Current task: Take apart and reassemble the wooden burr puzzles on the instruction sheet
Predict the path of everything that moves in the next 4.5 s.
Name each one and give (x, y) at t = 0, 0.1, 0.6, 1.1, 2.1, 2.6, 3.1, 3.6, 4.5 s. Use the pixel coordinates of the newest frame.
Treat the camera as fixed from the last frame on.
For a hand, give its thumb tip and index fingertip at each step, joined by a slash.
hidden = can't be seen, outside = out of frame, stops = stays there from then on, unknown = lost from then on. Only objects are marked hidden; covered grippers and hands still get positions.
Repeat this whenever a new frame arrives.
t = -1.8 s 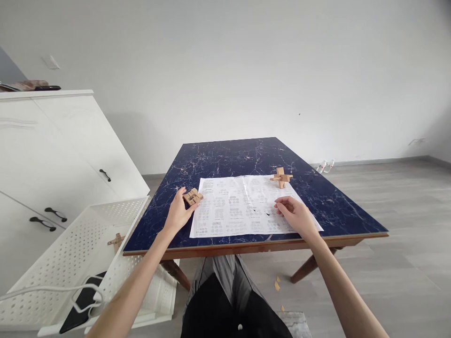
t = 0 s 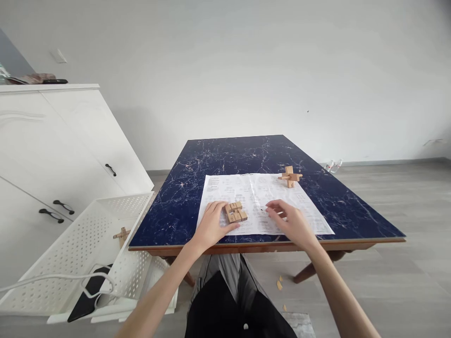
chunky wooden burr puzzle: (235, 212) (235, 213) (234, 212) (234, 212) (239, 211) (236, 216) (233, 219) (240, 225) (246, 229)
notched wooden puzzle piece: hidden hidden hidden hidden (264, 215) (265, 216) (256, 217) (255, 221) (258, 223)
left hand: (238, 225)/(230, 205) (236, 225)/(230, 206) (233, 223)/(226, 203) (233, 223)/(227, 204) (241, 221)/(237, 206) (235, 223)/(234, 211) (233, 223)/(226, 224) (243, 229)/(242, 223) (246, 234)/(243, 228)
right hand: (269, 209)/(266, 208) (256, 215)/(253, 212) (244, 221)/(240, 212) (245, 219)/(243, 211) (262, 223)/(256, 224) (263, 223)/(257, 225) (260, 227)/(254, 224) (255, 228)/(262, 219) (256, 228)/(256, 217)

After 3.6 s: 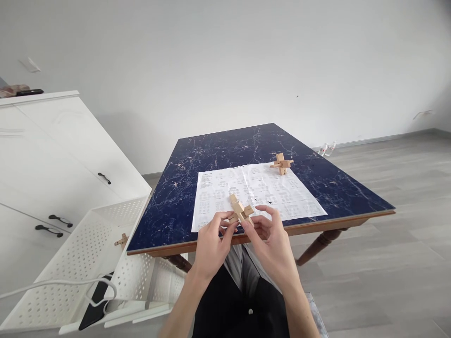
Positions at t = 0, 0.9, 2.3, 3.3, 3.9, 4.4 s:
chunky wooden burr puzzle: (233, 219) (238, 222) (242, 221) (242, 232) (244, 234) (241, 230)
notched wooden puzzle piece: (246, 213) (249, 215) (245, 215) (239, 227) (242, 229) (239, 225)
left hand: (235, 222)/(235, 217) (239, 227)/(235, 222) (242, 231)/(237, 226) (255, 255)/(247, 221) (258, 264)/(249, 223) (254, 251)/(244, 219)
right hand: (245, 220)/(253, 210) (247, 220)/(247, 209) (253, 217)/(249, 228) (249, 223)/(242, 228) (251, 225)/(247, 232) (250, 219)/(241, 227)

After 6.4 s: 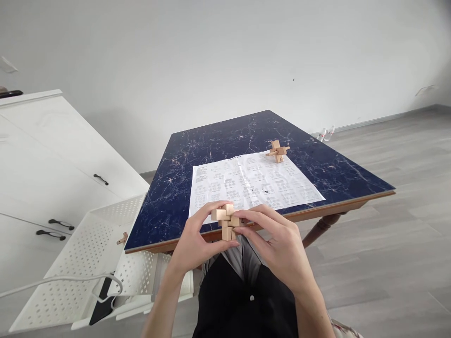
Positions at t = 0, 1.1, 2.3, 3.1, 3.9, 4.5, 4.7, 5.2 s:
chunky wooden burr puzzle: (226, 222) (222, 231) (218, 228) (216, 224) (217, 228) (240, 203) (273, 180) (285, 165)
notched wooden puzzle piece: (235, 222) (231, 230) (227, 223) (225, 220) (219, 223) hidden hidden hidden
left hand: (239, 241)/(231, 206) (236, 253)/(225, 214) (228, 259)/(223, 216) (230, 252)/(221, 211) (231, 256)/(222, 214) (227, 219)/(220, 195) (211, 202)/(209, 194) (201, 202)/(201, 199)
right hand: (243, 226)/(233, 218) (237, 233)/(230, 226) (231, 227)/(233, 240) (228, 217)/(224, 237) (226, 215)/(232, 247) (252, 194)/(251, 230) (282, 175)/(280, 200) (287, 160)/(291, 173)

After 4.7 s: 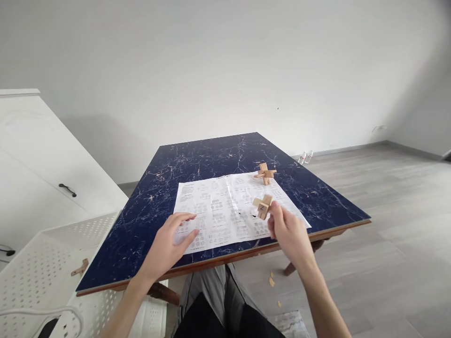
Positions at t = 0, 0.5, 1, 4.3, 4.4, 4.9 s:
chunky wooden burr puzzle: (264, 207) (274, 188) (272, 192) stops
left hand: (197, 229)/(196, 218) (186, 228)/(186, 222) (186, 224)/(186, 220) (192, 189)/(178, 193) (192, 187)/(176, 193) (188, 187)/(173, 196)
right hand: (273, 202)/(272, 229) (277, 184)/(281, 198) (265, 200)/(269, 211) (269, 200)/(275, 202) (270, 194)/(277, 194) (264, 173)/(271, 182)

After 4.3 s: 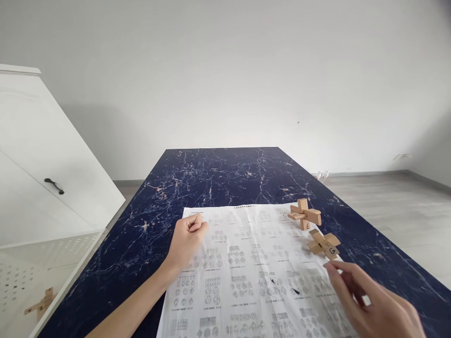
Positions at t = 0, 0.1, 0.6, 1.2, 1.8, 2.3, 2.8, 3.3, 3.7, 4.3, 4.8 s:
flat-slat wooden cross puzzle: (304, 214) (304, 214) (303, 216) (259, 207) (226, 235) (231, 243) (235, 246) (225, 229) (219, 230) (222, 238) (223, 237)
left hand: (208, 226)/(188, 231) (208, 224)/(184, 231) (204, 226)/(179, 233) (207, 221)/(193, 234) (245, 278)/(220, 207) (248, 279)/(232, 217) (248, 277)/(235, 217) (236, 250)/(224, 206) (229, 247)/(225, 210) (233, 259)/(230, 217) (235, 256)/(231, 215)
right hand: (332, 271)/(334, 269) (333, 260)/(337, 256) (313, 216)/(325, 232) (269, 209)/(274, 219) (228, 226)/(237, 246) (238, 233)/(249, 254) (251, 243)/(246, 245) (239, 227)/(235, 231) (234, 225)/(229, 229) (237, 232)/(230, 235) (238, 229)/(231, 232)

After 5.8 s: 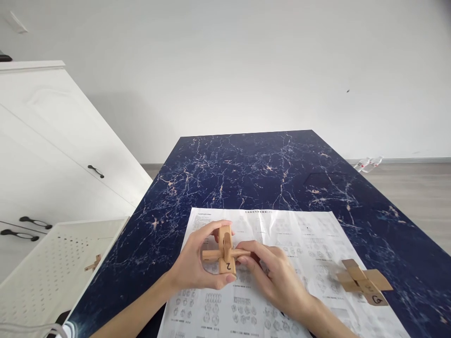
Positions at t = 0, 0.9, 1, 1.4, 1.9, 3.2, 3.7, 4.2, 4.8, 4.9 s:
flat-slat wooden cross puzzle: (225, 253) (233, 250) (231, 253) (231, 255) (233, 251) (230, 246) (231, 246) stops
left hand: (235, 281)/(233, 226) (242, 299)/(231, 220) (241, 303)/(234, 225) (240, 307)/(236, 232) (240, 299)/(235, 231) (243, 279)/(228, 226) (233, 251)/(232, 232) (224, 242)/(225, 233) (216, 233)/(221, 229) (218, 236)/(223, 229)
right hand: (244, 255)/(234, 256) (245, 245)/(240, 259) (243, 250)/(239, 265) (242, 248)/(236, 261) (249, 244)/(246, 260) (233, 267)/(245, 275) (235, 260)/(254, 277) (233, 259)/(252, 276) (234, 255)/(250, 273) (235, 255)/(251, 272)

